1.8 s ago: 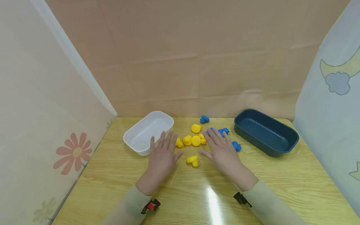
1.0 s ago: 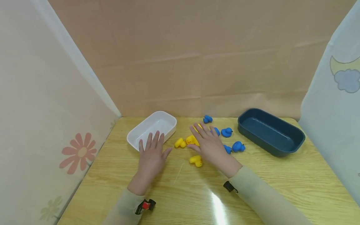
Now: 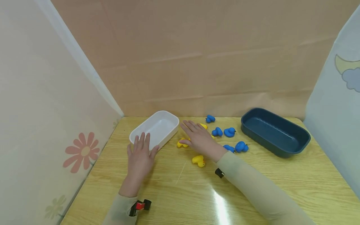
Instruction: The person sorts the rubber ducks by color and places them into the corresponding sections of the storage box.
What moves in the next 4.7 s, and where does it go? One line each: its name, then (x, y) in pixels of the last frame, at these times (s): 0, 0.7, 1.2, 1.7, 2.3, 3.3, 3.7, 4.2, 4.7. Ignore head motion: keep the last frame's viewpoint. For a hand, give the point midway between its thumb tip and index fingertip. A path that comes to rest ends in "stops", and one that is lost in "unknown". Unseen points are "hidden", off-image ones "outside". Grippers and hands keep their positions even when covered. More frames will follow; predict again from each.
white plastic tray: (155, 131) (155, 131) (155, 131) (155, 132) (159, 131) (163, 127) (165, 126) stops
left hand: (154, 141) (143, 144) unknown

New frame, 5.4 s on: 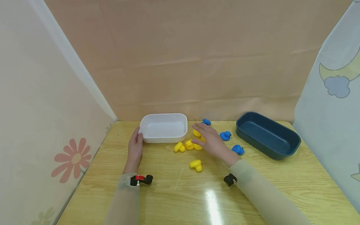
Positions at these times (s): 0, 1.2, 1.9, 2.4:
right hand: (194, 134) (207, 143) stops

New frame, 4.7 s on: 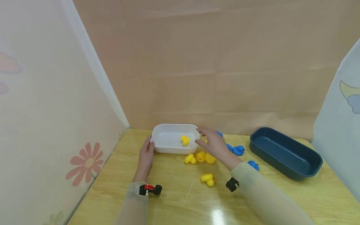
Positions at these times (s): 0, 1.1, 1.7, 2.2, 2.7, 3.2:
right hand: (199, 136) (212, 139) (212, 143) (213, 144) (214, 144) (213, 139)

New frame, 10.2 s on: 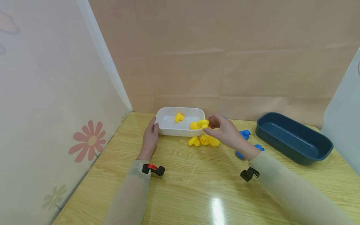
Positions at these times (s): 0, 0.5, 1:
yellow rubber duck: (203, 124) (200, 118) (196, 116)
right hand: (209, 126) (205, 119) (201, 116)

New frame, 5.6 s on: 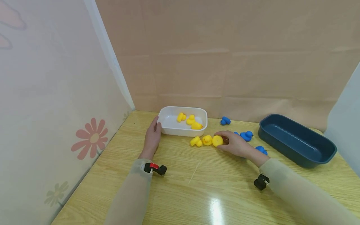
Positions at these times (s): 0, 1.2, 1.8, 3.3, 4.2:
yellow rubber duck: (218, 141) (212, 128) (204, 122) (187, 127) (187, 127)
right hand: (219, 142) (213, 128) (204, 123) (196, 119) (205, 125)

